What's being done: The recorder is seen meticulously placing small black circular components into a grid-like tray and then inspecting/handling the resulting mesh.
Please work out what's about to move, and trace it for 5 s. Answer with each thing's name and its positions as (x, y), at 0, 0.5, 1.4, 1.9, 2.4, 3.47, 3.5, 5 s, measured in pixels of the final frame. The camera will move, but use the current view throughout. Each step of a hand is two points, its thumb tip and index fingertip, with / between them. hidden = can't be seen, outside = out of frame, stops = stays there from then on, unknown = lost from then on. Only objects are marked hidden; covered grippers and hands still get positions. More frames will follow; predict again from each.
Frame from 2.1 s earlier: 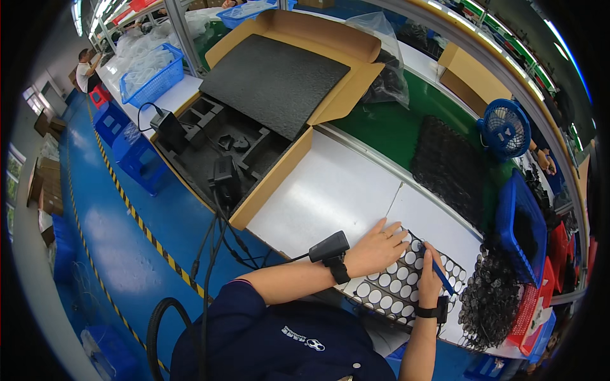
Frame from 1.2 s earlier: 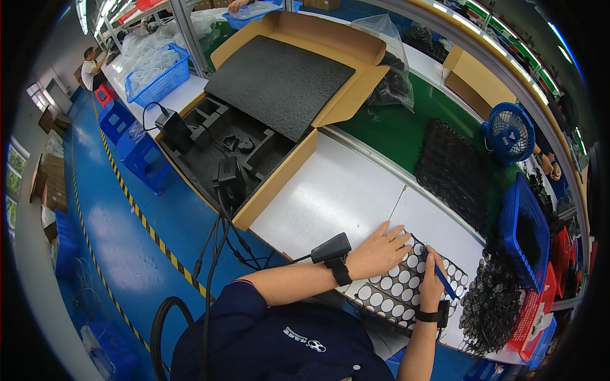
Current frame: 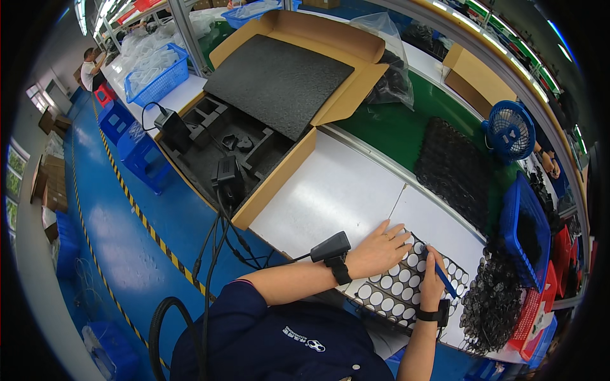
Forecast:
blue tweezers tool: (443, 279) (445, 281) (435, 274) stops
right hand: (430, 256)/(428, 248) (431, 256)/(428, 249) (418, 255)/(416, 249) (418, 255)/(417, 249) (418, 254)/(417, 248) (420, 253)/(419, 242) stops

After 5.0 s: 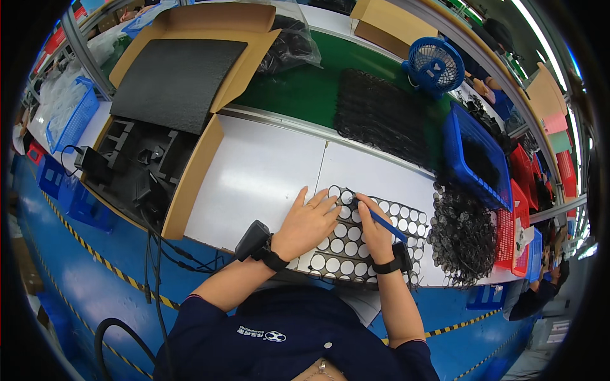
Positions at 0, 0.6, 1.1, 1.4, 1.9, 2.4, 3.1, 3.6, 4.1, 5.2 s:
blue tweezers tool: (384, 223) (376, 221) (357, 234) (390, 225) (374, 236) (393, 230) (370, 256) (354, 263) (367, 270) (376, 266)
left hand: (334, 223)/(338, 208) (333, 222)/(336, 206) (332, 223)/(334, 205) (331, 222)/(334, 203) (325, 236)/(332, 218) (324, 235)/(332, 218) (315, 254)/(327, 237) (316, 253)/(326, 237) (309, 263)/(323, 250) (310, 264)/(323, 252)
right hand: (360, 205)/(358, 195) (351, 207)/(349, 200) (350, 205)/(351, 192) (368, 204)/(366, 195) (347, 222)/(346, 215) (374, 206)/(374, 196) (342, 241)/(342, 233) (348, 231)/(351, 218) (340, 255)/(338, 246) (348, 251)/(346, 241)

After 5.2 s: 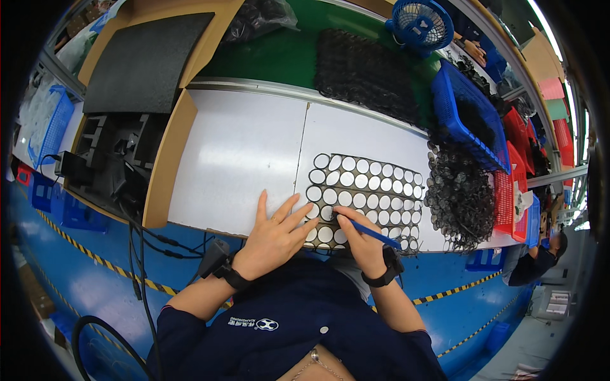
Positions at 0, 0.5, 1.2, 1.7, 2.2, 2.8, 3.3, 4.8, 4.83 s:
blue tweezers tool: (372, 232) (364, 235) (337, 262) (445, 193) (485, 117) (481, 112) (484, 114) (478, 122) (472, 125)
left hand: (302, 236)/(315, 221) (302, 234)/(314, 220) (302, 234)/(315, 220) (302, 233)/(313, 221) (292, 223)/(298, 211) stops
right hand: (341, 218)/(338, 208) (332, 223)/(329, 213) (323, 228)/(321, 216) (419, 169)/(413, 162) (476, 109)/(475, 118) (472, 104)/(470, 108) (475, 104)/(469, 116) (468, 110)/(463, 113) (460, 112)/(456, 112)

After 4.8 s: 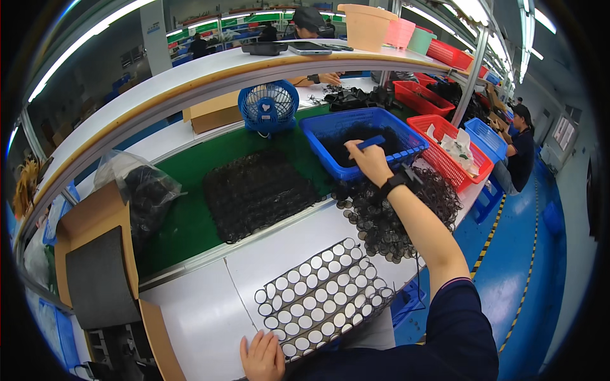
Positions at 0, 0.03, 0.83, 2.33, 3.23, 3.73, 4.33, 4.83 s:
blue tweezers tool: (369, 144) (363, 155) (331, 336) (320, 314) (313, 326) (310, 299) (304, 301) (310, 278)
left hand: (280, 348)/(277, 338) (280, 348)/(276, 337) (284, 357)/(285, 350) (276, 341)/(275, 329) (276, 341)/(275, 329) (271, 329)/(268, 316) stops
right hand: (352, 145)/(352, 149) (344, 157)/(344, 158) (299, 344)/(296, 339) (289, 321)/(284, 317) (285, 313)/(275, 305) (279, 307)/(276, 303) (276, 309)/(273, 306) (278, 274)/(275, 267)

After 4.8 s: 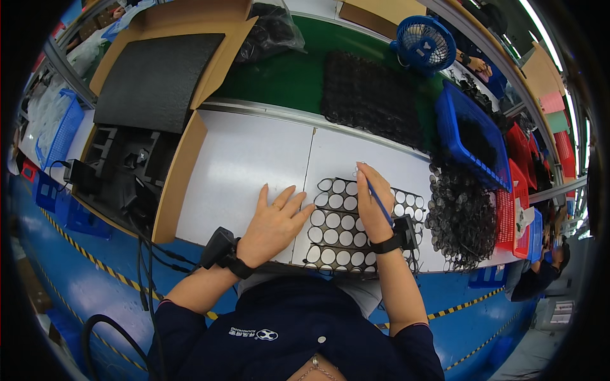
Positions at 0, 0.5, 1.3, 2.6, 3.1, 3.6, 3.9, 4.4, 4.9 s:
blue tweezers tool: (378, 202) (361, 199) (335, 226) (484, 141) (487, 142) (482, 137) (480, 135) (459, 175) (395, 280)
black ring-grid mesh sheet: (363, 227) (363, 227) (363, 227) (363, 227) (363, 227) (363, 227) (363, 227) (364, 228) (407, 245)
left hand: (300, 220)/(309, 206) (303, 207)/(314, 192) (304, 208)/(314, 191) (298, 205)/(309, 191) (297, 204)/(309, 190) (296, 205)/(307, 190) (297, 207)/(307, 191) (301, 252)/(301, 245) (344, 278)/(358, 267)
right hand: (355, 178)/(355, 170) (330, 190)/(327, 186) (325, 195)/(325, 183) (478, 133)/(475, 139) (479, 134)/(473, 133) (477, 137)/(474, 126) (477, 139)/(476, 129) (454, 175)/(451, 167) (394, 282)/(397, 271)

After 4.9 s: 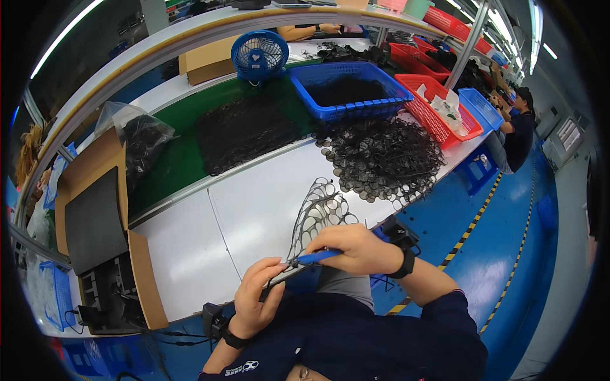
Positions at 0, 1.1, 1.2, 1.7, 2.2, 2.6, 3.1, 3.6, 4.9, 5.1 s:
blue tweezers tool: (316, 257) (359, 141) (364, 140) (343, 165) (234, 154) (229, 140) (229, 140) (252, 125) (241, 104) (255, 93)
black ring-grid mesh sheet: (246, 131) (246, 131) (246, 131) (246, 131) (246, 131) (246, 131) (246, 131) (245, 129) (229, 122) (239, 117)
left hand: (280, 282)/(278, 267) (242, 269)/(243, 259) (240, 267)/(240, 257) (242, 204)/(242, 194) (233, 200)/(230, 192) (229, 201)/(223, 191) (225, 174)/(219, 168) (218, 165)/(217, 166) (226, 143)/(223, 139) (231, 135)/(221, 129)
right hand: (319, 259)/(312, 250) (374, 149)/(369, 139) (377, 148)/(372, 138) (344, 170)/(348, 172) (237, 161)/(239, 159) (229, 156)/(232, 159) (228, 154)/(231, 157) (243, 137)/(243, 142) (228, 116)/(237, 120) (250, 110)/(257, 112)

